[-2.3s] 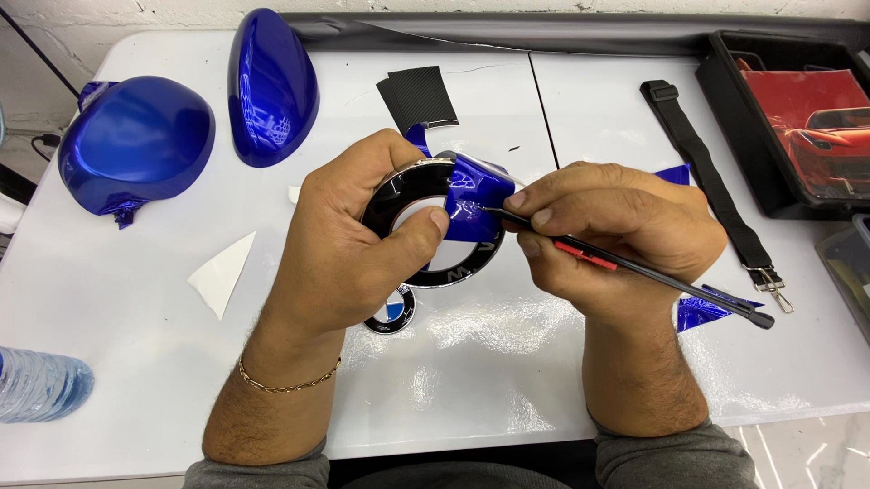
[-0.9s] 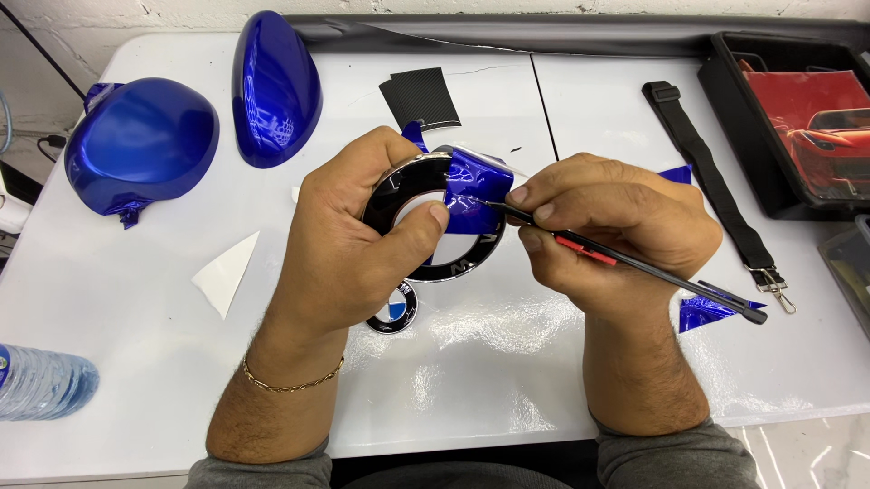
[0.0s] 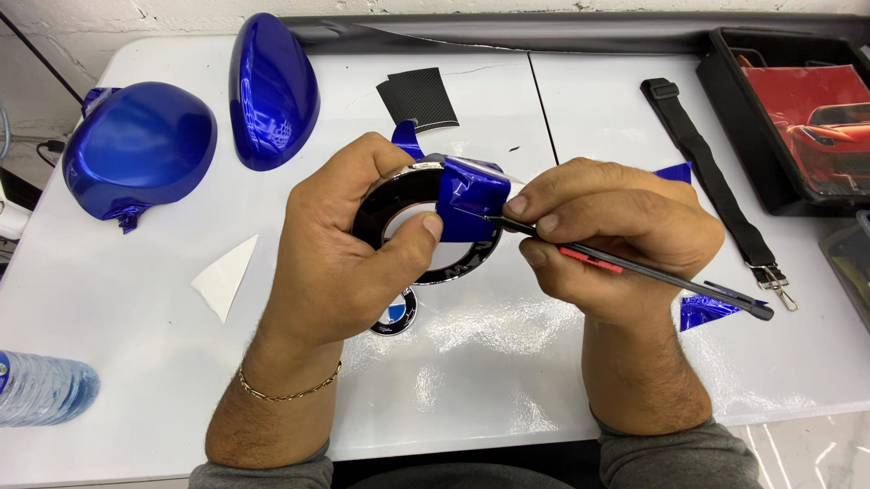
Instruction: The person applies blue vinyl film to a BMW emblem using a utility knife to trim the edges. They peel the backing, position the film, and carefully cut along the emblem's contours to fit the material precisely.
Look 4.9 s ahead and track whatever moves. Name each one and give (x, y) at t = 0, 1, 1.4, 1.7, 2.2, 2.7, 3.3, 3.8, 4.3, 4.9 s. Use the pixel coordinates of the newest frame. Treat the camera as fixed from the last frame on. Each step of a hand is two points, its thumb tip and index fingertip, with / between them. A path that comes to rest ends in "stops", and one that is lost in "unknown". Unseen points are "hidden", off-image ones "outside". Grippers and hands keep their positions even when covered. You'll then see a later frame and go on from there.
large BMW emblem: (427, 223) (408, 203) (408, 216) (407, 216) (408, 213) (411, 209) (411, 204) (412, 216) stops
black and red utility knife: (627, 265) (600, 255) (614, 259) (609, 249) (599, 233) (601, 224) (623, 207) (588, 250) stops
glossy blue vinyl film piece: (472, 196) (441, 170) (447, 183) (446, 185) (446, 184) (449, 180) (448, 175) (451, 186) stops
left hand: (432, 221)/(416, 211) (410, 166)/(395, 189) (402, 196)/(394, 207) (403, 195)/(395, 203) (406, 190)/(403, 198) (408, 184)/(405, 191) (407, 181)/(396, 189) (411, 190)/(406, 193) (412, 191)/(412, 191) (414, 193)/(408, 202)
right hand: (517, 239)/(547, 225) (522, 236)/(551, 214) (499, 232)/(536, 218) (491, 226)/(518, 212) (486, 215)/(512, 203) (486, 205)/(510, 194) (590, 179)/(600, 133) (501, 229)/(523, 198) (487, 221)/(508, 208) (485, 224)/(505, 213)

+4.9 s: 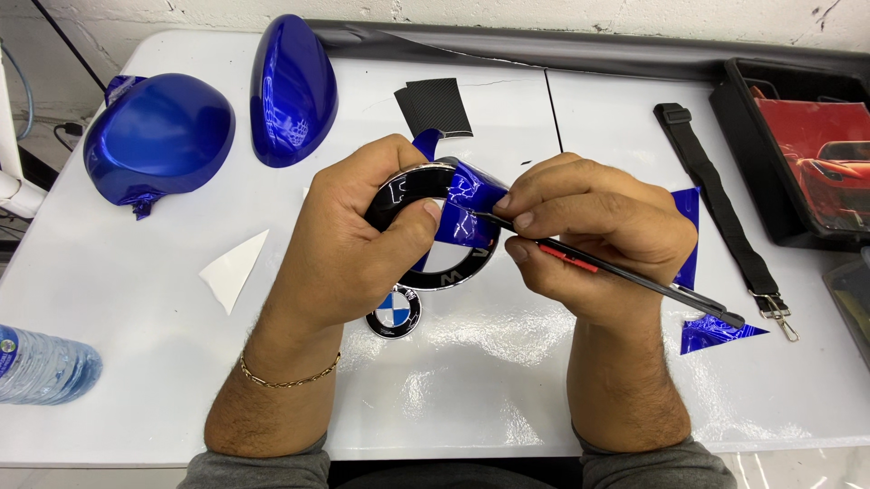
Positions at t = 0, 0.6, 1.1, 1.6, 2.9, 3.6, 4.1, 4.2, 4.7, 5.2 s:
left hand: (435, 202)/(428, 210) (431, 203)/(420, 211) (431, 207)/(423, 214) (431, 206)/(423, 213) (429, 202)/(420, 208) (426, 206)/(417, 212) (422, 209)/(417, 214) (422, 209)/(417, 214) (422, 205)/(417, 211) (422, 202)/(408, 211)

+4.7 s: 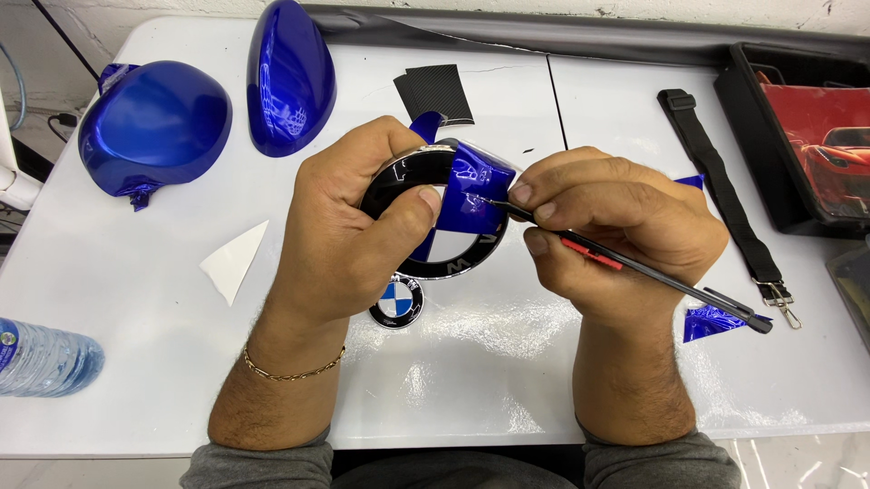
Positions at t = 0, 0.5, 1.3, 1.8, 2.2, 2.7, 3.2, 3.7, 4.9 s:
large BMW emblem: (434, 211) (435, 208) (434, 205) (435, 205) (430, 199) (431, 197) (427, 192) (428, 188) (432, 181)
black and red utility knife: (625, 261) (624, 260) (623, 265) (625, 263) (620, 261) (616, 259) (608, 257) (609, 265) (603, 265)
glossy blue vinyl film piece: (476, 185) (475, 182) (475, 178) (476, 177) (470, 171) (470, 167) (464, 162) (465, 159) (465, 149)
left hand: (431, 191)/(426, 197) (432, 188)/(418, 198) (429, 186)/(427, 186) (429, 187)/(427, 185) (418, 181)/(422, 182) (418, 178)/(417, 180) (413, 175)/(412, 177) stops

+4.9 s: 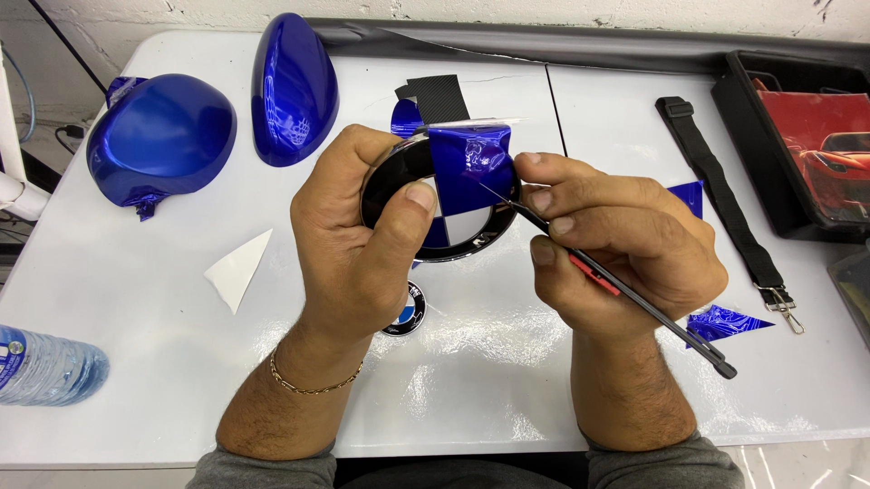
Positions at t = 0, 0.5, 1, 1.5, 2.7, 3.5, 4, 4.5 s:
glossy blue vinyl film piece: (470, 166) (467, 162) (463, 158) (458, 152) (450, 145) stops
left hand: (419, 187)/(417, 187) (417, 188)/(414, 187) (419, 185)/(411, 185) (412, 186)/(409, 181) (406, 184)/(407, 172) stops

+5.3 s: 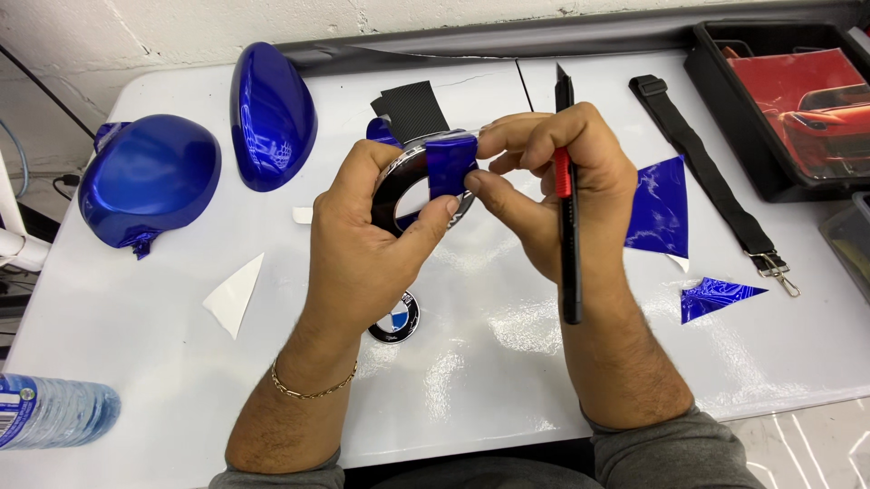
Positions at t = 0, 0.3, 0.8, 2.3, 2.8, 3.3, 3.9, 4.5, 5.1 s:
large BMW emblem: (421, 187) (421, 186) (440, 177) (440, 221) (410, 201) (390, 171) (423, 175) (447, 208) (434, 205)
black and red utility knife: (567, 194) (544, 191) (533, 183) (567, 159) (601, 137) (512, 183) (590, 131) (573, 204) (673, 238)
glossy blue vinyl film piece: (451, 160) (436, 142) (433, 144) (467, 181) (493, 167) (487, 200) (496, 206) stops
left hand: (448, 201)/(416, 183) (440, 186)/(415, 171) (438, 180)/(437, 178) (447, 236)/(437, 208) (437, 217)/(415, 183) (400, 162)/(383, 142) (423, 177)/(405, 158) (450, 214)/(429, 198) (427, 203)/(408, 204)
right hand: (470, 173)/(536, 167) (459, 161)/(522, 167) (475, 166)/(516, 156) (493, 174)/(522, 145) (531, 125)/(568, 112) (493, 193)/(515, 179) (560, 86)/(555, 112) (483, 206)/(539, 178) (695, 230)/(649, 168)

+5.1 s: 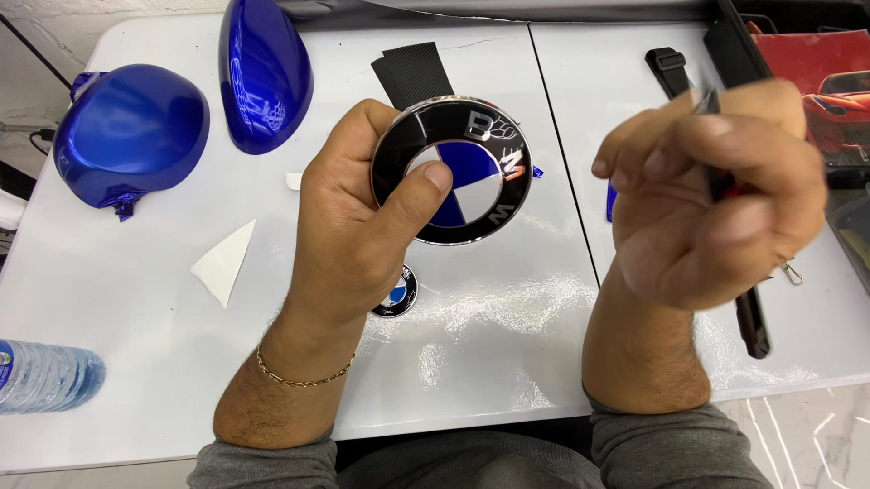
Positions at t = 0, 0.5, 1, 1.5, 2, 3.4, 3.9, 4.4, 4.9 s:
large BMW emblem: (450, 171) (448, 198) (445, 202) (447, 204) (445, 203) stops
black and red utility knife: (731, 217) (648, 258) (643, 257) (650, 256) (647, 253) (627, 269) stops
left hand: (443, 168)/(420, 169) (442, 200)/(420, 190) (441, 203)/(415, 200) (445, 205)/(420, 200) (443, 202)/(417, 200) (436, 211)/(403, 205) (436, 212)/(399, 211) stops
right hand: (761, 209)/(709, 134) (573, 239)/(635, 218) (559, 229)/(603, 218) (549, 228)/(593, 216) (545, 227)/(590, 210) (546, 211)/(588, 239) (546, 223)/(585, 253) (547, 227)/(590, 252) (547, 220)/(593, 243)

